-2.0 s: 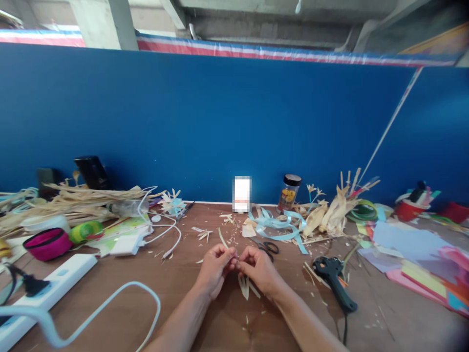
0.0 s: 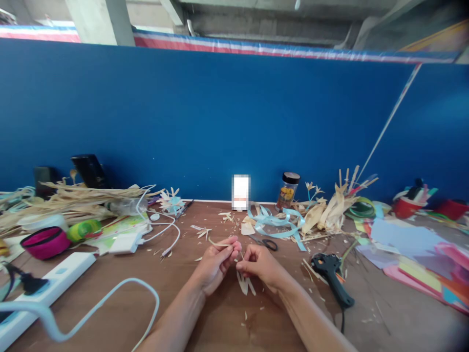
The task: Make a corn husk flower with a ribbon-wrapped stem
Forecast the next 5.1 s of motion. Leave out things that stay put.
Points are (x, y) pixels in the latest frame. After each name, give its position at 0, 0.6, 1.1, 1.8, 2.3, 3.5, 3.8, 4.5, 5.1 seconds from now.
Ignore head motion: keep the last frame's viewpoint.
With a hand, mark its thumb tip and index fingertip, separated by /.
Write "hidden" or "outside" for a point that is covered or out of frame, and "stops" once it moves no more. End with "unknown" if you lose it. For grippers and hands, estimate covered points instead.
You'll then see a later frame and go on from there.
thin corn husk strip: (233, 247) (232, 255) (236, 255) (234, 255) (234, 250) (240, 250) (242, 249) (242, 245) (241, 249)
left hand: (234, 248)/(235, 238) (233, 247)/(232, 252) (236, 251)/(233, 244) (235, 252)/(229, 256) (233, 245)/(232, 242) (233, 250)/(238, 251) (234, 250)/(239, 254) (235, 248)/(234, 258) (240, 252)/(245, 255)
right hand: (238, 263)/(246, 263) (238, 262)/(239, 267) (237, 264)/(244, 264) (238, 262)/(242, 263) (239, 256)/(240, 258) (250, 251)/(246, 252) (252, 249)/(250, 249) (255, 241)/(252, 243) (241, 250)/(240, 253)

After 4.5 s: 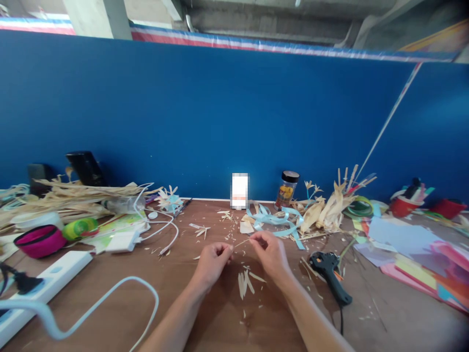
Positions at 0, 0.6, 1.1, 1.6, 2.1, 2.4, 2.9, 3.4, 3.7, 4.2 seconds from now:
left hand: (234, 246)/(233, 257) (239, 250)/(244, 253) (239, 253)/(246, 254) (234, 252)/(238, 255) (236, 252)/(239, 253) (235, 252)/(238, 254) (238, 254)/(241, 257) (237, 251)/(241, 249) stops
right hand: (254, 240)/(251, 241) (240, 249)/(238, 251) (243, 245)/(242, 251) (240, 247)/(242, 253) (242, 251)/(243, 255) (243, 253)/(241, 257) (242, 256)/(242, 259) (242, 252)/(245, 255) (240, 253)/(240, 256) (240, 251)/(239, 254)

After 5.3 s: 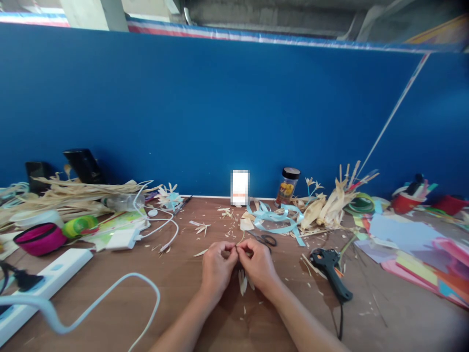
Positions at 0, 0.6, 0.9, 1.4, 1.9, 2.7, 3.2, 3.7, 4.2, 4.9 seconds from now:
left hand: (235, 249)/(237, 247) (237, 251)/(240, 250) (236, 249)/(238, 249) (235, 248)/(232, 250) (210, 236)/(207, 229) (233, 245)/(240, 247) stops
right hand: (240, 248)/(237, 252) (241, 244)/(242, 248) (241, 245)/(240, 250) (240, 247)/(238, 252) (244, 244)/(241, 249) (245, 243)/(240, 246) (247, 241)/(243, 245) (250, 239)/(245, 242) (248, 240)/(243, 242) (244, 246)/(238, 239)

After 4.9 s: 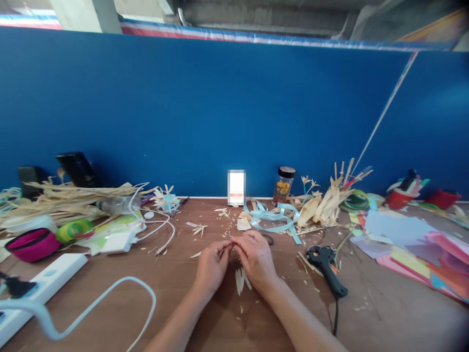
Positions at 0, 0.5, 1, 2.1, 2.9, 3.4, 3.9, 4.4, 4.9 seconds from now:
left hand: (231, 247)/(237, 244) (232, 248)/(238, 246) (232, 247)/(237, 243) (232, 246)/(235, 248) (233, 247)/(239, 244) (233, 248)/(236, 249) (229, 246)/(234, 249) (232, 246)/(233, 235) (232, 246)/(233, 233)
right hand: (240, 246)/(234, 239) (241, 243)/(239, 246) (244, 242)/(240, 246) (244, 242)/(240, 245) (236, 244)/(233, 248) (236, 242)/(238, 249) (235, 249)/(235, 253) (237, 252)/(239, 246) (234, 254)/(237, 252)

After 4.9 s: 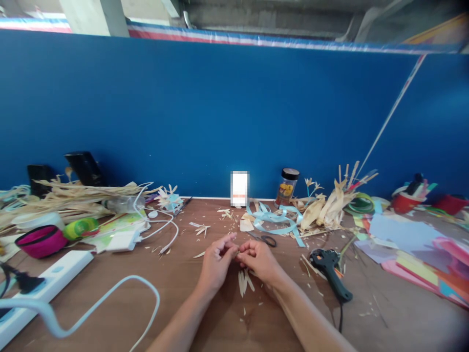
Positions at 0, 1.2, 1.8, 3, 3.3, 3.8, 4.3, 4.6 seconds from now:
left hand: (236, 247)/(236, 234) (235, 251)/(237, 254) (235, 252)/(239, 250) (239, 251)/(240, 253) (242, 251)/(239, 254) (231, 245)/(225, 232) (209, 235)/(207, 230) (237, 251)/(242, 242)
right hand: (237, 255)/(240, 253) (239, 251)/(240, 255) (239, 249)/(239, 253) (241, 245)/(242, 249) (240, 247)/(241, 250) (239, 247)/(240, 252) (246, 244)/(244, 248) (245, 246)/(241, 250)

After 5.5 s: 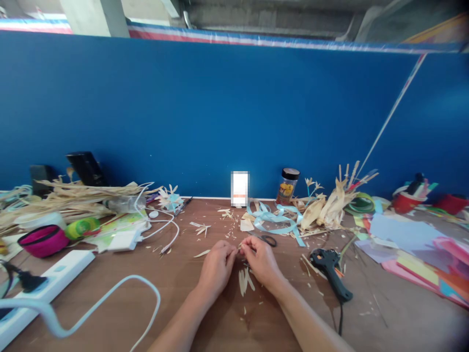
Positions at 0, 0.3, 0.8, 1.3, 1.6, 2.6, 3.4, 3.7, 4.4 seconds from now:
left hand: (236, 250)/(240, 260) (237, 251)/(241, 253) (233, 252)/(240, 253) (235, 248)/(238, 257) (234, 247)/(237, 258) (235, 247)/(240, 254) (232, 247)/(238, 249) (231, 246)/(235, 252) (237, 250)/(241, 245)

